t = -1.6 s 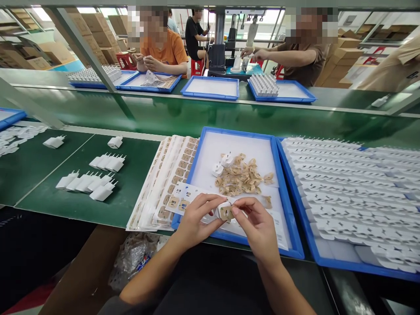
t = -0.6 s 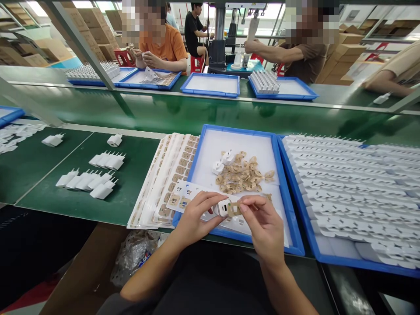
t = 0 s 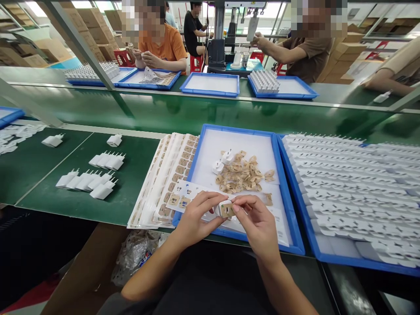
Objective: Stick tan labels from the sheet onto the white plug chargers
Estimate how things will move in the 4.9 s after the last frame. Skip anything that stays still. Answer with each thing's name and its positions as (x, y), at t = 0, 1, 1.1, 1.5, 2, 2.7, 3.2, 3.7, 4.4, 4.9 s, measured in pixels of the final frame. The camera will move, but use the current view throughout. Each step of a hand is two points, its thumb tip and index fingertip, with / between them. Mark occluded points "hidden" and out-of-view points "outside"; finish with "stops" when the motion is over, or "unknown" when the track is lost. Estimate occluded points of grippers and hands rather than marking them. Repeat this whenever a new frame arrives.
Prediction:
white plug charger: (223, 208) (223, 208) (224, 207) (223, 208) (225, 209) (224, 210) (224, 204) (226, 208) (208, 196) (125, 187)
tan label: (226, 210) (227, 207) (227, 207) (224, 210) (226, 211) (225, 215) (224, 204) (227, 214) (243, 200) hidden
left hand: (223, 215)/(230, 198) (223, 212)/(229, 198) (223, 211)/(228, 198) (225, 211)/(222, 202) (226, 210)/(224, 205) (225, 211)/(225, 209) (228, 209)/(222, 197) (227, 211)/(227, 205) (212, 202)/(209, 189) (126, 190)/(120, 186)
right hand: (235, 206)/(235, 204) (227, 205)/(231, 201) (224, 207)/(231, 196) (232, 208)/(226, 197) (227, 205)/(224, 203) (230, 207)/(226, 207) (223, 210)/(225, 194) (232, 205)/(229, 205) (251, 201)/(249, 197) (251, 193)/(250, 183)

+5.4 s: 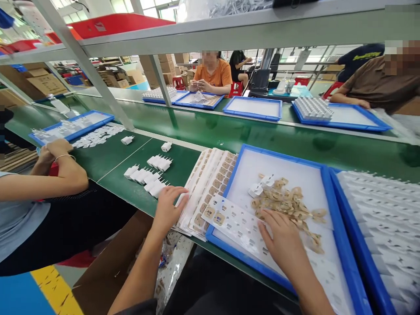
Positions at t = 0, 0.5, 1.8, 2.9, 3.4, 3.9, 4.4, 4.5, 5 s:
white plug charger: (255, 190) (255, 190) (255, 190) (262, 234) (262, 239) stops
tan label: (219, 219) hidden hidden (278, 255) (271, 243) (270, 244) (267, 242) stops
white label backing sheet: (262, 244) (269, 245) (270, 240) (275, 239) stops
left hand: (185, 195)/(187, 192) (215, 207)/(219, 190) (234, 199)/(238, 184) (257, 242)/(261, 223) (258, 243)/(264, 228) (257, 245)/(263, 229) (255, 244)/(262, 228) stops
right hand: (261, 221)/(257, 212) (222, 219)/(216, 210) (251, 240)/(249, 242) (287, 248)/(286, 250) (282, 239)/(281, 240) (281, 240)/(279, 241) (279, 238)/(277, 240) (278, 239)/(277, 240) (274, 238)/(275, 240)

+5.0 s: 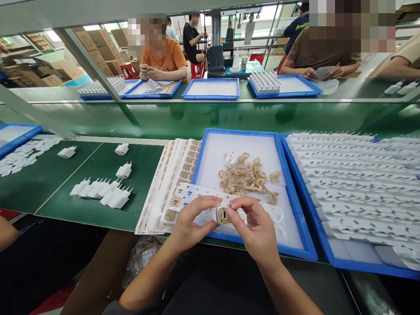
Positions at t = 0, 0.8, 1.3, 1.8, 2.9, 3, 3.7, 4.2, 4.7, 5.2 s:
white plug charger: (220, 214) (217, 206) (220, 209) (218, 210) (219, 209) (217, 207) (221, 212) (222, 215) (225, 211) (223, 215)
tan label: (224, 215) (227, 209) (224, 211) (223, 211) (221, 211) (219, 208) (221, 214) (223, 221) (228, 213) (223, 217)
left hand: (218, 219)/(220, 204) (216, 213)/(215, 195) (217, 216)/(219, 199) (216, 217)/(219, 200) (215, 216)/(216, 201) (214, 216)/(213, 200) (219, 216)/(213, 208) (220, 216)/(218, 218) (220, 216)/(219, 213) (220, 219)/(216, 210)
right hand: (231, 209)/(232, 210) (235, 206)/(238, 207) (231, 206)/(233, 207) (229, 206)/(231, 207) (221, 206)/(223, 199) (213, 215)/(216, 197) (220, 212)/(217, 203) (223, 210)/(219, 208) (220, 214)/(220, 208) (230, 205)/(223, 202)

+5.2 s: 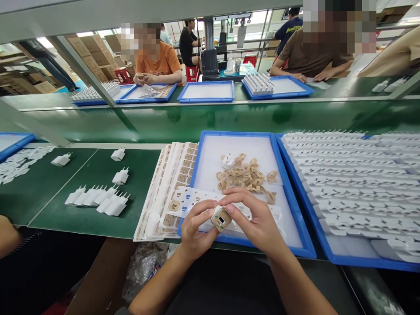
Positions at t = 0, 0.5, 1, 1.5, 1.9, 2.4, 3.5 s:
white plug charger: (220, 218) (219, 218) (215, 207) (146, 193) (123, 179) (106, 176) (104, 174)
tan label: (221, 220) (220, 220) (232, 243) hidden hidden hidden hidden
left hand: (219, 221)/(215, 212) (219, 222)/(213, 214) (216, 216)/(209, 203) (150, 197)/(143, 189) (139, 182)/(133, 175) (120, 162)/(115, 160) (179, 190)/(173, 202)
right hand: (228, 207)/(221, 205) (227, 208)/(218, 206) (239, 225)/(236, 227) (253, 189)/(251, 181) (250, 190)/(248, 184) (249, 190)/(246, 185) (193, 197)/(187, 194)

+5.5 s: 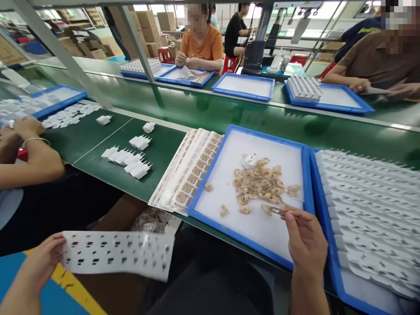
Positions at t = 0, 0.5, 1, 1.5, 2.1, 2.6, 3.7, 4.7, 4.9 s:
white plug charger: (249, 161) (249, 161) (249, 161) (246, 178) (240, 209) (235, 215) (234, 211) stops
tan label: (274, 210) (276, 211) (277, 210) (274, 211) (245, 234) (247, 237) (242, 214) (238, 212) (237, 212)
right hand: (285, 215)/(286, 212) (284, 214)/(289, 212) (285, 214)/(286, 212) (286, 216)/(284, 215) (255, 225)/(257, 226) (253, 224)/(253, 224) (253, 207)/(252, 209) (245, 207)/(248, 207) (244, 206)/(247, 207)

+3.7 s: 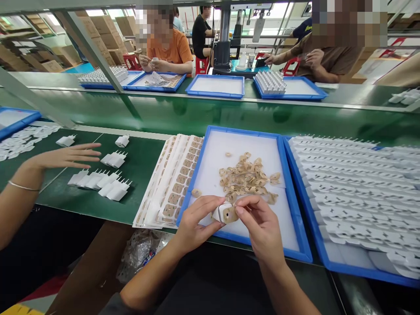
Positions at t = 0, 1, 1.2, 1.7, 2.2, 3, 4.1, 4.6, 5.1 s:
white plug charger: (222, 213) (222, 213) (222, 213) (221, 208) (222, 208) (224, 212) (173, 190) (126, 196) (106, 184)
tan label: (230, 214) (226, 214) (225, 214) (223, 209) (224, 209) (225, 215) hidden hidden hidden
left hand: (223, 220)/(226, 199) (223, 220)/(226, 201) (222, 220)/(226, 201) (220, 214)/(219, 201) (224, 213)/(219, 206) (226, 212)/(226, 212) (170, 196)/(162, 181) (128, 196)/(129, 189) (111, 186)/(113, 180)
right hand: (238, 206)/(238, 208) (231, 207)/(234, 207) (231, 207)/(233, 207) (220, 211)/(226, 195) (225, 208)/(224, 201) (229, 206)/(228, 207) (257, 198)/(256, 188) unknown

